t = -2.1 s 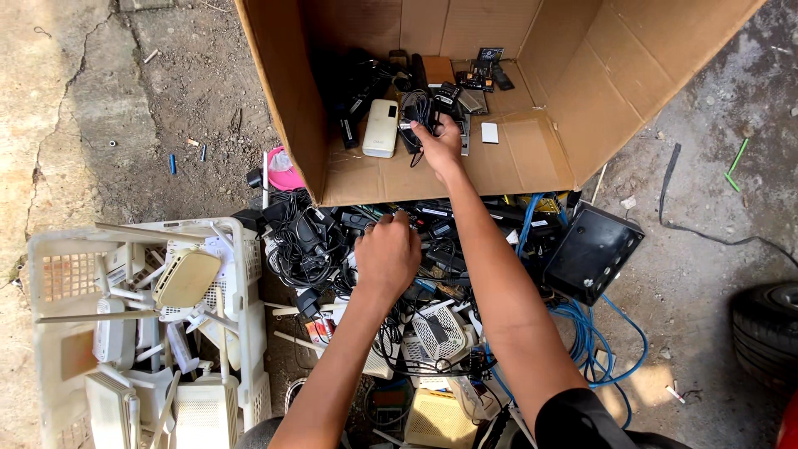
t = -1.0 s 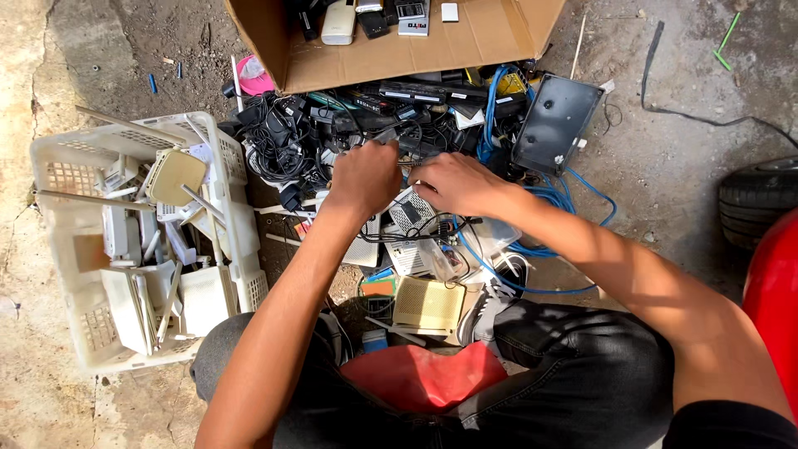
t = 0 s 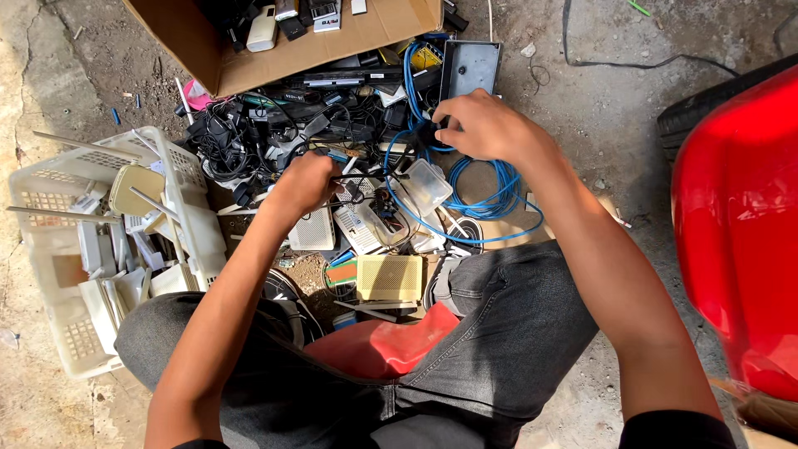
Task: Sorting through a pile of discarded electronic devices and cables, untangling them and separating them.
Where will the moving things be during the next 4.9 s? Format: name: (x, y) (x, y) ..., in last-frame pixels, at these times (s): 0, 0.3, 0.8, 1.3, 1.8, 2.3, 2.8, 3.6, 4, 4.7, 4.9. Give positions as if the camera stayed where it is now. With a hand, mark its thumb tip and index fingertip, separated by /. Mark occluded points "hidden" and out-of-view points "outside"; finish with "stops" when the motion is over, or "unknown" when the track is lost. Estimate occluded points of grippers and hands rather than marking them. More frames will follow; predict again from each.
black power brick with thick looped cord: (355, 178) (369, 164) (252, 123) (250, 152) (208, 164) (279, 157) (279, 158) (291, 176) (266, 181) (259, 217) (268, 231)
left hand: (340, 188)/(339, 185) (325, 124)/(328, 135) (192, 97)/(232, 84) (222, 110)/(241, 56) (215, 179)/(201, 145) (199, 145)/(256, 128) (210, 185)/(250, 177) (294, 191)/(278, 107) (287, 225)/(260, 127) (276, 231)/(279, 148) (263, 246)/(280, 147)
right hand: (445, 134)/(435, 126) (402, 163)/(394, 119) (358, 177)/(348, 126) (297, 251)/(307, 218) (338, 181)/(333, 162) (330, 132)/(319, 89) (316, 128)/(295, 120) (300, 104)/(283, 94) (339, 119)/(317, 140) (320, 178)/(301, 215) (386, 114)/(347, 160)

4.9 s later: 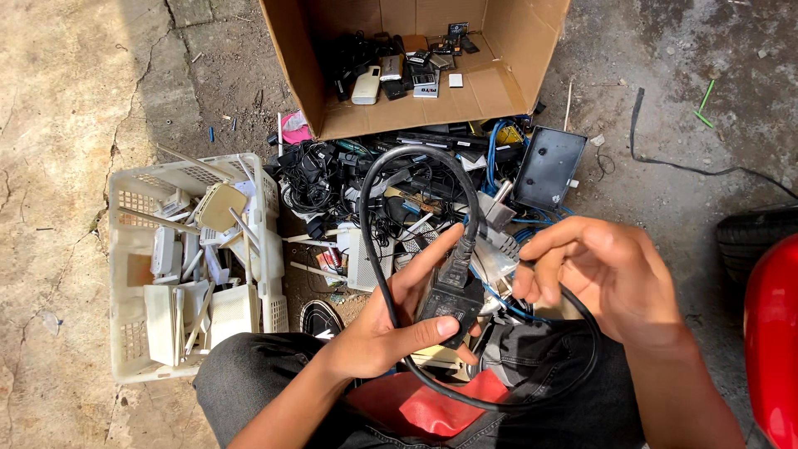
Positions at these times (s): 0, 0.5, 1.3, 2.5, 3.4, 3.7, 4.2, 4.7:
black power brick with thick looped cord: (450, 308) (430, 306) (434, 297) (439, 248) (437, 235) stops
left hand: (457, 326)/(462, 230) (449, 320)/(438, 264) (432, 331)/(424, 246) (418, 279)/(415, 207) (413, 263)/(399, 198) stops
right hand: (589, 230)/(525, 255) (481, 274)/(482, 288) (504, 295)/(497, 300) (511, 231)/(491, 238) (512, 228)/(488, 223) (509, 229)/(485, 224) stops

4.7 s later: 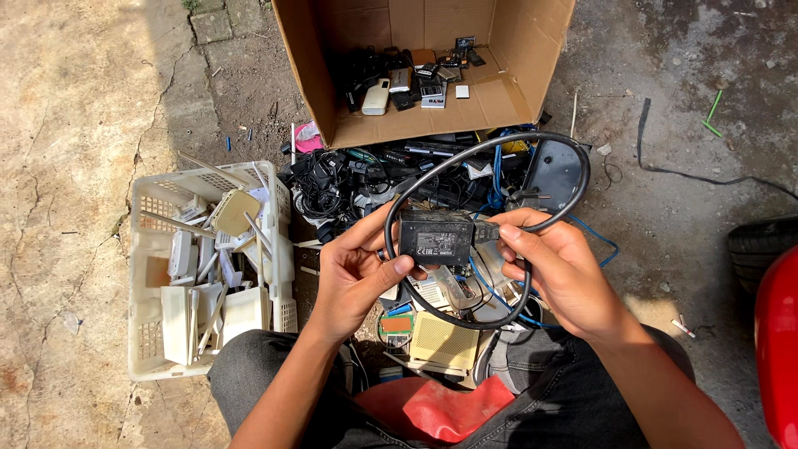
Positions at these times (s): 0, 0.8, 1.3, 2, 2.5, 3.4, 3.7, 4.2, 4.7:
black power brick with thick looped cord: (435, 238) (427, 229) (428, 227) (432, 232) (441, 241) (445, 247) (444, 250) (446, 242) (421, 200)
left hand: (414, 261)/(404, 199) (404, 244)/(397, 190) (395, 240)/(388, 197) (389, 226)/(392, 194) (417, 275)/(394, 202) (436, 285)/(415, 231) (423, 270)/(402, 204) (424, 227)/(440, 243) (399, 198)/(409, 194)
right hand: (504, 232)/(482, 228) (497, 242)/(484, 222) (502, 246)/(496, 221) (491, 253)/(484, 228) (502, 241)/(496, 214) (513, 236)/(503, 209) (499, 238)/(489, 211) (457, 236)/(459, 206) (430, 195)/(436, 172)

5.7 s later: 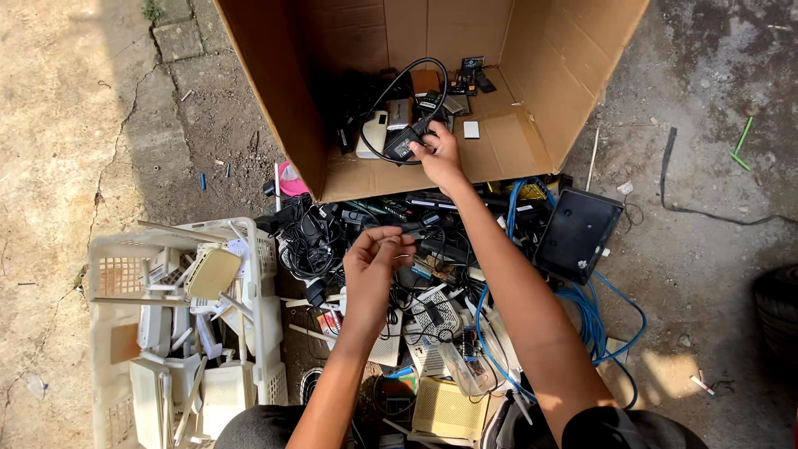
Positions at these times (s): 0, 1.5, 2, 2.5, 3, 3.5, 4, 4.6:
black power brick with thick looped cord: (405, 142) (414, 129) stops
black wall charger with bundled cable: hidden hidden hidden hidden hidden (361, 260) (368, 259) (410, 231)
left hand: (395, 240)/(401, 232) (391, 307)/(396, 296) (387, 292)/(391, 284) (402, 285)/(369, 257) (384, 277)/(368, 259) (377, 260)/(359, 257) (370, 271)/(369, 250) (416, 243)/(407, 221)
right hand: (409, 142)/(419, 121) (447, 355)/(437, 346) (493, 446)/(490, 432) (507, 409)/(504, 404) (501, 395)/(495, 388) (518, 422)/(508, 402) (484, 409)/(473, 396) (470, 319)/(459, 275)

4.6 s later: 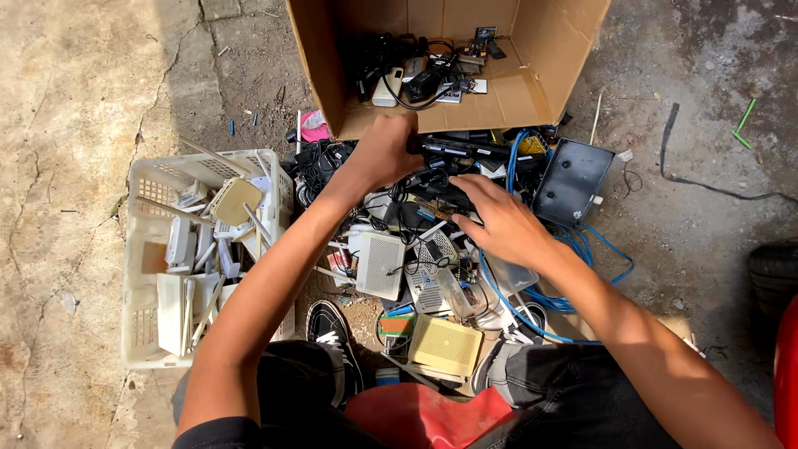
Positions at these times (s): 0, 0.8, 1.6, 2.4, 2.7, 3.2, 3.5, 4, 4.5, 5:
black wall charger with bundled cable: (411, 147) (428, 270) (357, 241) (396, 252) (402, 265) (428, 276) (443, 281) (414, 249) (441, 259) (441, 292)
left hand: (416, 158)/(409, 137) (449, 285)/(439, 246) (369, 253)/(372, 239) (438, 305)/(431, 236) (443, 319)/(435, 263) (464, 322)/(446, 280) (466, 326)/(450, 287) (433, 270)/(408, 238) (444, 286)/(438, 299) (466, 319)/(450, 324)
right hand: (458, 217)/(452, 181) (530, 299)/(545, 229) (505, 297)/(495, 272) (493, 262)/(474, 259) (495, 257)/(475, 243) (460, 332)/(457, 289) (450, 342)/(446, 316) (457, 337)/(454, 287) (503, 276)/(505, 232) (486, 269)/(477, 241)

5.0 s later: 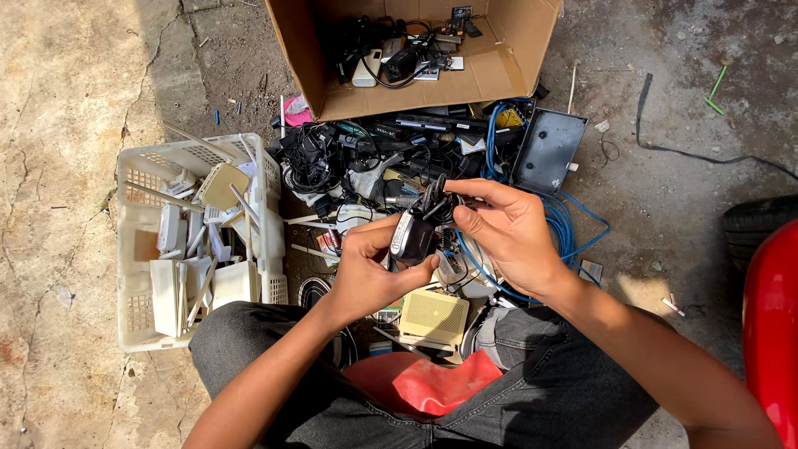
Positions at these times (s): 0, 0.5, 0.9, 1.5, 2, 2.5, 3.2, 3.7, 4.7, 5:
black wall charger with bundled cable: (413, 236) (414, 231) (431, 238) (416, 232) (398, 198) (419, 208) (413, 174) (367, 127) (331, 53) (340, 55)
left hand: (436, 258)/(421, 262) (428, 254)/(396, 273) (434, 253)/(399, 272) (426, 251)/(389, 262) (396, 200)/(406, 208) (434, 229)/(417, 219) (404, 195)/(395, 180) (377, 162)/(360, 131) (340, 94)/(341, 92) (344, 95)/(344, 94)
right hand: (453, 212)/(445, 188) (463, 200)/(453, 186) (453, 201)/(450, 181) (441, 241)/(426, 212) (445, 220)/(445, 170) (435, 212)/(432, 176) (415, 157)/(408, 161) (368, 108)/(368, 109) (337, 68)/(345, 45) (351, 96)/(346, 91)

